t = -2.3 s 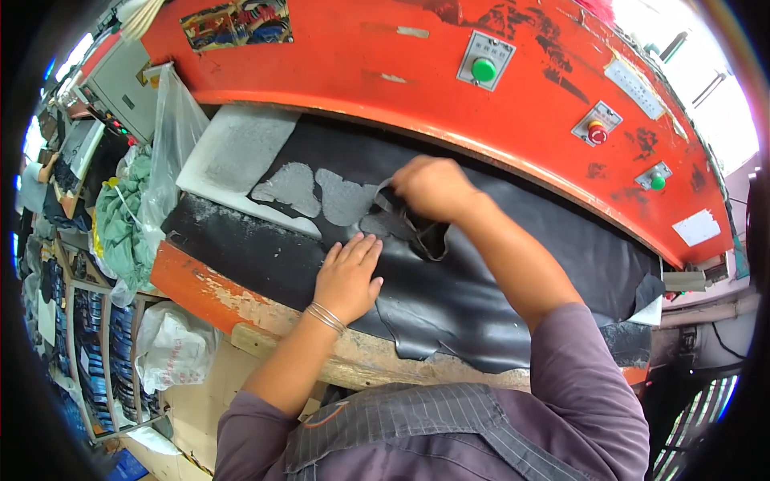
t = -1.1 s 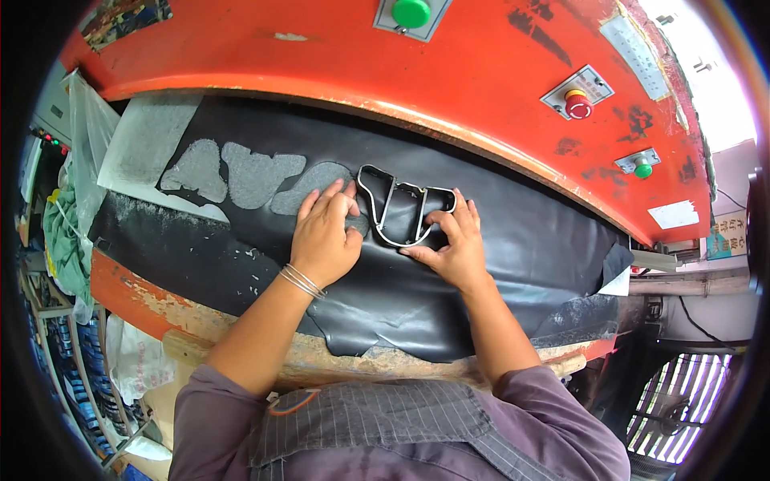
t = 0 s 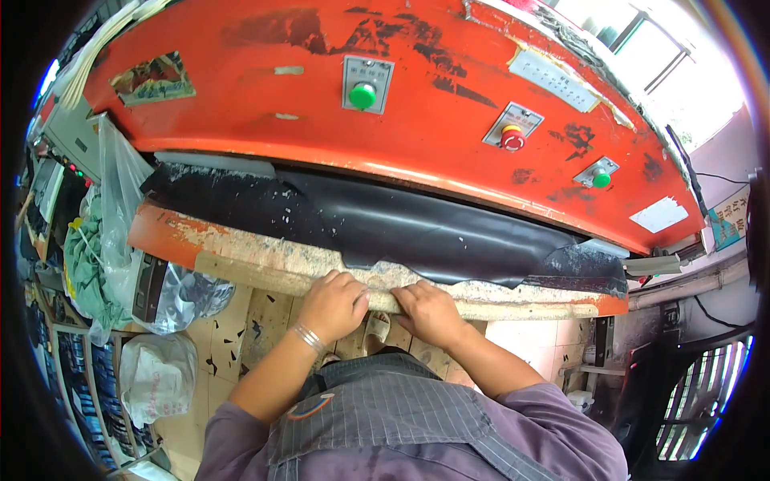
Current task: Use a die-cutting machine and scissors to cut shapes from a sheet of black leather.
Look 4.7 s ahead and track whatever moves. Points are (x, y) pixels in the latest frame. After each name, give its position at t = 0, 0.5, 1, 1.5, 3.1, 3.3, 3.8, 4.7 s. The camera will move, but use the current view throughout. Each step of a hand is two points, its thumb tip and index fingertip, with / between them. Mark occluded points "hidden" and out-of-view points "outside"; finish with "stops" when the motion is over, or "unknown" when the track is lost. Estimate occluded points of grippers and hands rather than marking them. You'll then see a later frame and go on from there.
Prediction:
metal cutting die: (383, 189) (376, 203) (428, 212) (434, 228) hidden (459, 208) (446, 253) (506, 234)
sliding press table with wooden handle: (379, 289) (366, 331) (357, 325) (357, 325) (390, 292) (387, 310) (368, 351) (368, 351)
left hand: (368, 299)/(362, 296) (382, 304)/(378, 291) (381, 254)/(382, 230) (404, 248)/(398, 224) (424, 308)/(413, 301) (424, 324)/(411, 317) (413, 291)/(407, 256) (459, 250)/(453, 215)
right hand: (397, 323)/(395, 295) (393, 230)/(385, 224) (450, 205)/(464, 205) (454, 269)/(474, 236) (428, 320)/(424, 300) (433, 336)/(428, 317) (420, 245)/(408, 243) (502, 258)/(514, 228)

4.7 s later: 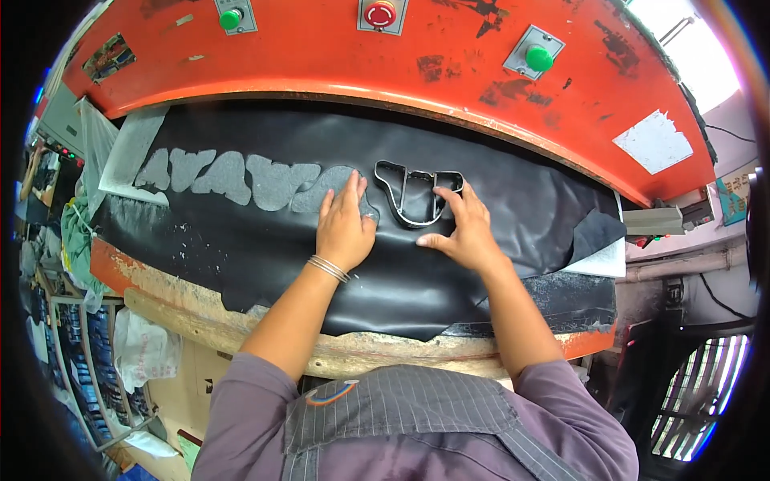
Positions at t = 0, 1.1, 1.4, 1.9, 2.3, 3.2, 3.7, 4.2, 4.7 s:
metal cutting die: (417, 195) (399, 134) (399, 134) (399, 134) (431, 175) (488, 162) (480, 143) hidden hidden
sliding press table with wooden handle: (355, 349) (355, 349) (355, 349) (358, 259) (380, 296) (380, 296) (380, 296) (380, 296) (391, 222)
left hand: (365, 217)/(353, 173) (214, 42)/(219, 56) (315, 184)/(302, 193) (383, 274)/(371, 268) (414, 249)/(413, 228) (442, 208)/(433, 191) (439, 204)/(434, 184) (247, 9)/(243, 21) (428, 234)/(417, 230)
right hand: (425, 229)/(445, 189) (563, 64)/(609, 54) (433, 223)/(442, 181) (403, 295)/(397, 272) (413, 179)/(400, 174) (491, 236)/(508, 193) (491, 225)/(505, 191) (542, 75)/(563, 73) (442, 266)/(445, 229)

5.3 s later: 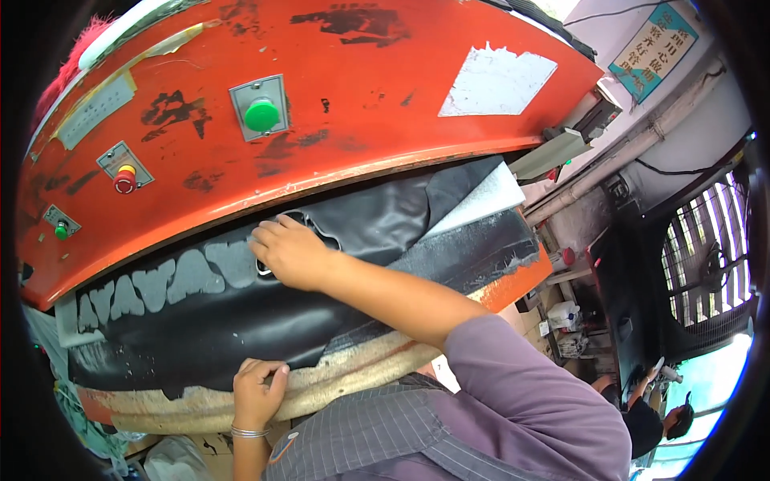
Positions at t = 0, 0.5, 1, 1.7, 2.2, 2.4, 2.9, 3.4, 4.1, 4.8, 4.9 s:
metal cutting die: (291, 240) (353, 245) (378, 256) (342, 268) (342, 268) (346, 259) (352, 242) (356, 232) (410, 365) (457, 330) (457, 330)
stack of black leather cutouts: hidden hidden hidden hidden hidden hidden hidden hidden (416, 363) (369, 382) (369, 382)
sliding press table with wooden handle: (295, 385) (327, 404) (327, 404) (327, 404) (327, 404) (327, 404) (303, 355) (346, 374) (391, 408) stops
left hand: (285, 370)/(283, 369) (308, 284)/(288, 257) (337, 272)/(312, 238) (269, 298)/(250, 269) unknown
right hand: (267, 267)/(266, 264) (372, 214)/(368, 191) (391, 274)/(396, 236) (456, 276)/(473, 239) (255, 193)/(281, 154) (296, 261)/(315, 235) (375, 357)/(368, 343) (340, 275)/(340, 229) (427, 382)/(409, 365) (477, 237)/(477, 218) (487, 184)/(499, 175)

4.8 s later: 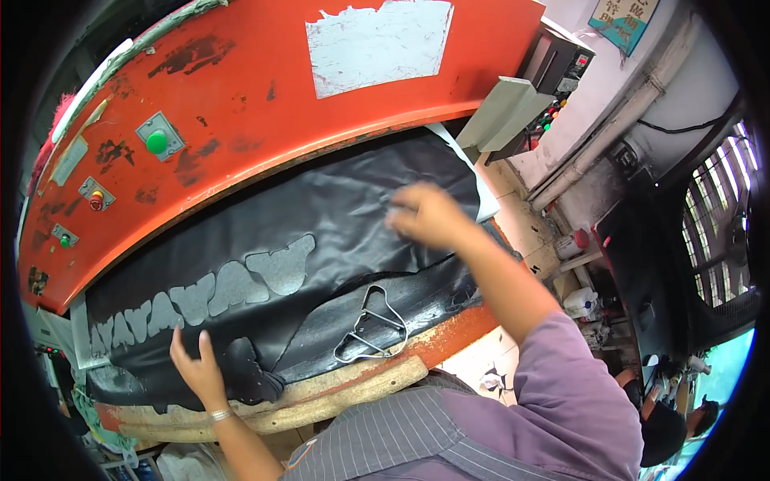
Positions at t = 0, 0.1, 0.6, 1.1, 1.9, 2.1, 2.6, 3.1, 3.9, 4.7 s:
metal cutting die: (373, 328) (373, 328) (373, 328) (373, 328) (363, 311) (368, 242) (366, 242) (369, 242) hidden hidden
large black leather sheet: (277, 259) (277, 259) (306, 243) stops
sliding press table with wooden handle: (295, 397) (295, 397) (295, 397) (295, 397) (295, 397) (295, 397) (295, 397) (295, 397) (295, 397) (252, 324)
left hand: (208, 332)/(185, 324) (231, 301)/(214, 284) (275, 241)/(286, 218) (303, 241)/(314, 205) (319, 264)/(315, 238) (319, 283)/(310, 254) (345, 286)/(323, 268) (339, 282)/(327, 265) (81, 292)/(71, 303) (278, 327)/(277, 319)
right hand: (396, 222)/(402, 202) (428, 164)/(447, 153) (449, 155)/(464, 151) (423, 165)/(425, 159) (367, 280)/(355, 273) (395, 224)/(389, 218) (394, 256)/(399, 218) (403, 265)/(403, 231) (168, 245)/(163, 211) (306, 320)/(301, 312)

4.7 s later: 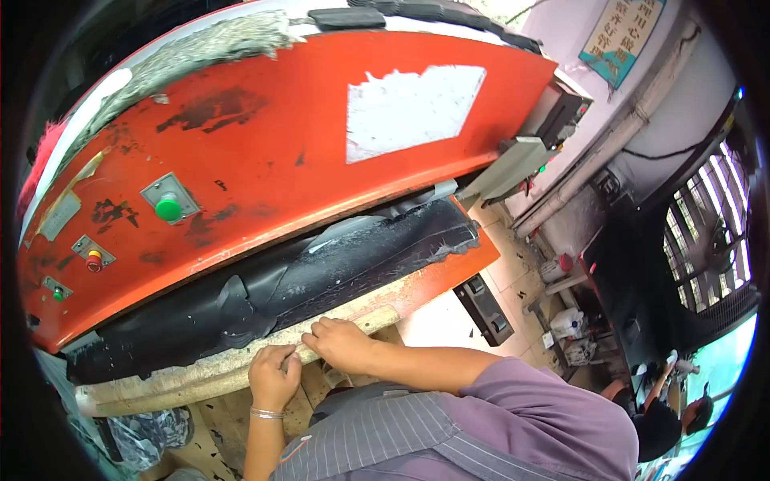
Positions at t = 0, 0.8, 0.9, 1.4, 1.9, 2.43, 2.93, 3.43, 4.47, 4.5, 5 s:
metal cutting die: hidden (355, 314) (382, 337) (410, 355) (415, 371) (405, 357) (397, 328) (390, 285) (409, 256) (410, 258) (415, 260)
black leather cutout: hidden hidden hidden hidden hidden (413, 351) (411, 334) (363, 376) (335, 364) stops
sliding press table with wooden handle: (265, 355) (344, 425) stops
left hand: (294, 358)/(292, 350) (310, 223)/(304, 210) (348, 220)/(336, 200) (438, 241)/(430, 226) (481, 285)/(476, 272) (355, 371)/(342, 352) (368, 303)/(381, 297) (327, 345)/(324, 338) (380, 290)/(357, 259) (380, 291)/(357, 259) (391, 297)/(365, 263)
right hand: (319, 350)/(314, 342) (375, 320)/(341, 300) (400, 353)/(367, 330) (400, 371)/(387, 336) (393, 377)/(377, 343) (398, 365)/(392, 340) (386, 325)/(387, 308) (388, 284)/(398, 281) (429, 288)/(427, 247) (428, 288)/(429, 250) (433, 290)/(434, 251)

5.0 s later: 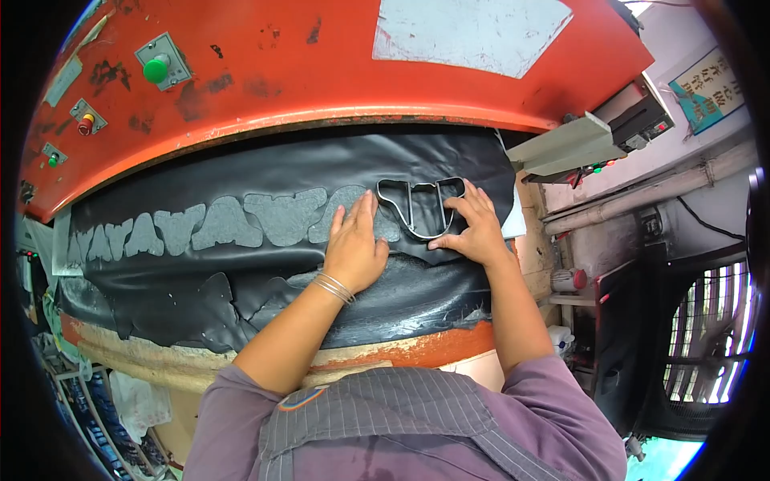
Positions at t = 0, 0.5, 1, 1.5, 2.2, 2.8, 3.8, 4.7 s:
metal cutting die: (422, 207) (407, 172) hidden hidden (397, 163) (471, 184) (469, 179) (460, 184)
large black leather sheet: (289, 216) (289, 216) (289, 216) (289, 216) (289, 216) (346, 177) (319, 192) (319, 192)
sliding press table with wooden handle: (277, 367) (277, 367) (277, 367) (231, 286) (282, 364) stops
left hand: (380, 241)/(364, 191) (133, 188)/(114, 175) (62, 198)/(59, 186) (261, 290)/(261, 283) (344, 177)/(342, 162) (421, 172)/(418, 167) (438, 216)/(436, 193) (434, 219)/(427, 201)
right hand: (431, 249)/(448, 205) (333, 240)/(346, 187) (153, 147)/(165, 114) (307, 299)/(304, 280) (387, 199)/(391, 150) (490, 174)/(499, 148) (481, 214)/(487, 191) (478, 217)/(483, 172)

